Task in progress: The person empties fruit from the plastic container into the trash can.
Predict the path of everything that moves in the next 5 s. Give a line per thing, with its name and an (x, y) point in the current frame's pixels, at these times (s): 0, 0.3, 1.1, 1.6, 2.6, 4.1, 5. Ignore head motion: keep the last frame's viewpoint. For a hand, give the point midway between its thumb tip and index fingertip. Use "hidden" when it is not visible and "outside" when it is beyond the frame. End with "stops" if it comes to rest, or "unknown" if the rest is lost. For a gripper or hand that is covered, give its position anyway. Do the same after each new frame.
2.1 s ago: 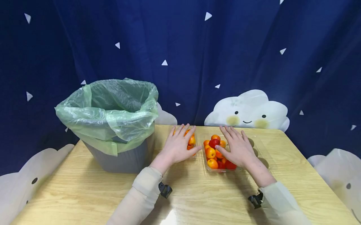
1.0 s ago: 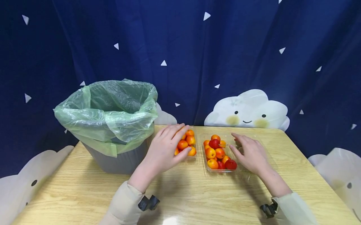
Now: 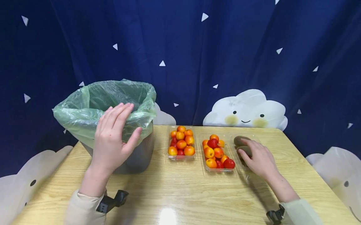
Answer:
gray trash can with green liner: (112, 126) (112, 126) (112, 126) (112, 126) hidden (123, 125) (123, 125)
left hand: (138, 117) (122, 114) (82, 106) (75, 103) unknown
right hand: (241, 145) (242, 146) (248, 147) (252, 146) (255, 143) (264, 148) (262, 150)

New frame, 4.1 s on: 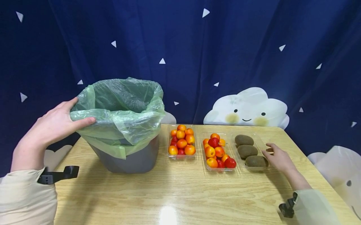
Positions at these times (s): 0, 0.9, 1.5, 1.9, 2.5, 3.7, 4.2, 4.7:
clear plastic kiwi container: (250, 152) (250, 152) (247, 153) (247, 153) (249, 152) (248, 146) (244, 139) (238, 132)

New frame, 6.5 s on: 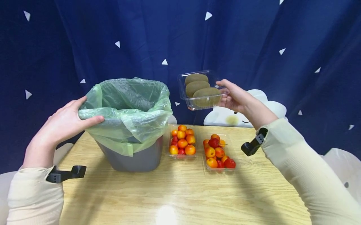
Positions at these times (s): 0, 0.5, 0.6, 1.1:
clear plastic kiwi container: (201, 90) (189, 82) (186, 80) hidden
right hand: (216, 88) (205, 76) (201, 75) unknown

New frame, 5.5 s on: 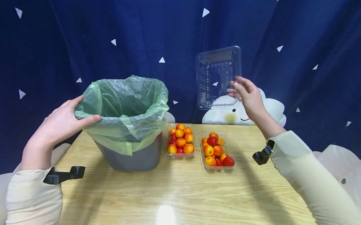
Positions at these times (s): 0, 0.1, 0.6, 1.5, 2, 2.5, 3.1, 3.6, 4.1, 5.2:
clear plastic kiwi container: (219, 77) (223, 79) (235, 93) (248, 114) (252, 126) (253, 144) (253, 151) stops
right hand: (235, 80) (239, 82) (250, 95) (262, 117) (265, 129) (267, 139) (267, 146) unknown

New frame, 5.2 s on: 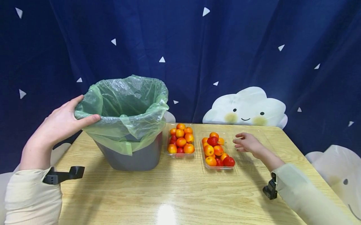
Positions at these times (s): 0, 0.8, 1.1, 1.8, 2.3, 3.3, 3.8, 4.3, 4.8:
clear plastic container for red and orange fruit: (217, 151) (217, 151) (217, 151) (217, 148) (219, 136) (208, 111) (202, 100) (196, 86) (186, 75)
right hand: (235, 139) (229, 152) (227, 153) (229, 148) (229, 138) (220, 115) (215, 98) (209, 83) (200, 71)

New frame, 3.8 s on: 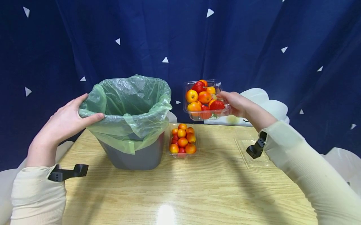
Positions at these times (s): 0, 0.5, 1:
clear plastic container for red and orange fruit: (205, 100) (199, 86) (189, 76)
right hand: (217, 98) (212, 84) (203, 72)

